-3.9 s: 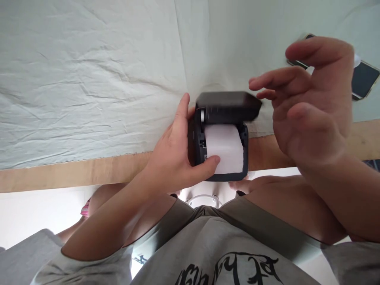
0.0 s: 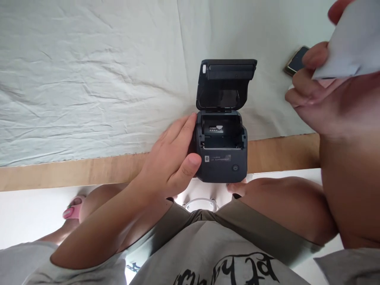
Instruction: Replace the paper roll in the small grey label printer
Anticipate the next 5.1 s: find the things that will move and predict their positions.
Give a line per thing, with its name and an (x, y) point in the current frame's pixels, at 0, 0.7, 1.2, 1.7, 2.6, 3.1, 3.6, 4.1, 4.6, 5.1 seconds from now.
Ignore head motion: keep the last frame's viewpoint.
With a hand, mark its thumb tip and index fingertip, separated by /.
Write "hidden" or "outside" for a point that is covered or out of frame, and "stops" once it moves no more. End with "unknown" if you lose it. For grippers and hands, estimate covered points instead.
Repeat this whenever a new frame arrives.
thicker white paper roll with narrow core: (356, 40) (263, 97) stops
thin white paper roll with wide black core: (317, 77) (317, 77) (315, 76) (276, 127) (218, 133) (223, 137) stops
left hand: (209, 158)/(201, 113) (210, 159)/(198, 113) (213, 160)/(206, 113) (213, 160)/(207, 114) (209, 155)/(204, 110) (222, 162)/(206, 101) (218, 172)/(201, 100) (209, 138)/(208, 109) (209, 142)/(208, 110) (207, 137)/(208, 113)
right hand: (359, 27)/(292, 23) (248, 112)/(265, 70) (282, 91)/(304, 60) (268, 136)/(265, 97) (225, 139)/(227, 145) (240, 143)/(236, 138) unknown

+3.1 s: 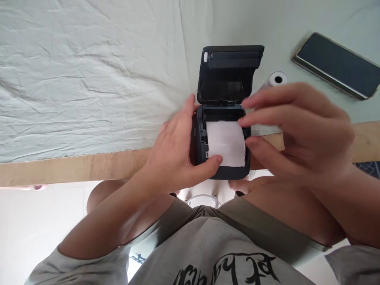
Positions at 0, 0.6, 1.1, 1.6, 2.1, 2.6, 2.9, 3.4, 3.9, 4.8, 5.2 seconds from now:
left hand: (224, 158)/(207, 94) (220, 169)/(202, 93) (210, 133)/(209, 103) (211, 137)/(209, 104) (208, 132)/(209, 107) (208, 134)/(210, 106) (207, 133)/(210, 106) (215, 177)/(204, 114) (223, 188)/(210, 124) (217, 181)/(206, 130) (187, 139)/(179, 159)

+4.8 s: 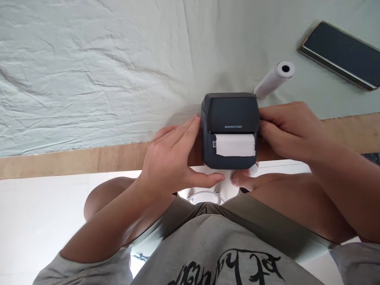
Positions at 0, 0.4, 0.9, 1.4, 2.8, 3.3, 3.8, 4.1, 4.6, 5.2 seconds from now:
small grey label printer: (230, 131) (231, 130) (229, 126) (229, 128) (233, 123) stops
thicker white paper roll with narrow core: (274, 79) (274, 79) (274, 79) (274, 79) (274, 79) (274, 79) (275, 78) (271, 98) (272, 98) (262, 100)
thin white paper roll with wide black core: hidden hidden (229, 126) (229, 126) hidden hidden (308, 49) stops
left hand: (222, 172)/(212, 120) (195, 125)/(186, 147) (210, 142)/(211, 97) (217, 143)/(215, 92) (204, 125)/(217, 93) (205, 130)/(216, 96) (207, 131)/(217, 99) (210, 130)/(217, 98) (210, 131)/(217, 98) (208, 132)/(219, 95)
right hand: (254, 123)/(262, 134) (251, 130)/(278, 120) (259, 107)/(273, 109) unknown

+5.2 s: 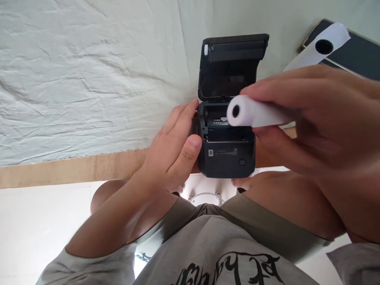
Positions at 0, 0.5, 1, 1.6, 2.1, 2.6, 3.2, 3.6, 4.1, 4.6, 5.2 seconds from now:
thicker white paper roll with narrow core: (258, 112) (230, 108) (227, 109) (228, 107) (230, 108) (229, 113) (227, 123) (227, 130) stops
left hand: (203, 145)/(215, 102) (208, 147)/(216, 102) (211, 154)/(219, 111) (213, 159)/(220, 104) (208, 156)/(219, 105) (212, 148)/(217, 105) (212, 144)/(213, 102) (214, 145)/(206, 100) (226, 165)/(214, 100) (225, 165)/(210, 96) (211, 126)/(209, 108)
right hand: (254, 121)/(234, 101) (230, 111)/(237, 115) (225, 114)/(234, 114) (228, 115)/(236, 114) (225, 117)/(233, 114) (226, 118)/(229, 120) (227, 126)/(234, 133) (229, 166)/(239, 164) unknown

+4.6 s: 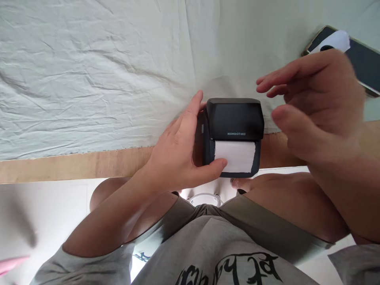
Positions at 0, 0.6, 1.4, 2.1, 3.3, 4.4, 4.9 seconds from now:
thicker white paper roll with narrow core: (233, 131) (233, 131) (233, 131) (233, 131) (233, 131) (235, 123) outside
left hand: (230, 164)/(216, 95) (217, 125)/(215, 108) (228, 186)/(213, 120) (230, 177)/(210, 127) (218, 162)/(208, 120) (217, 175)/(208, 119) (216, 174)/(209, 120)
right hand: (261, 111)/(257, 89) (239, 132)/(230, 107) (250, 134)/(238, 100) (252, 138)/(241, 89) (266, 86)/(272, 92) (237, 125)/(233, 103) outside/(309, 70)

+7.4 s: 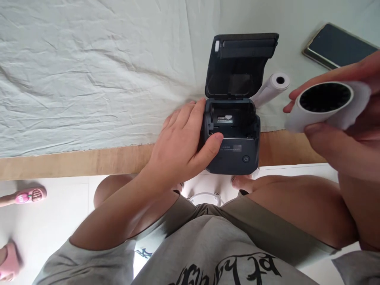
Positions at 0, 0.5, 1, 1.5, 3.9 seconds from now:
thin white paper roll with wide black core: (324, 107) (239, 111) (230, 120) (232, 127) hidden
left hand: (225, 134)/(212, 102) (224, 133)/(211, 105) (223, 132)/(212, 105) (224, 137)/(216, 99) (233, 177)/(210, 116)
right hand: (291, 126)/(301, 85) (245, 109)/(235, 106) (243, 110)/(247, 115) (240, 157)/(240, 153) (251, 124)/(270, 148)

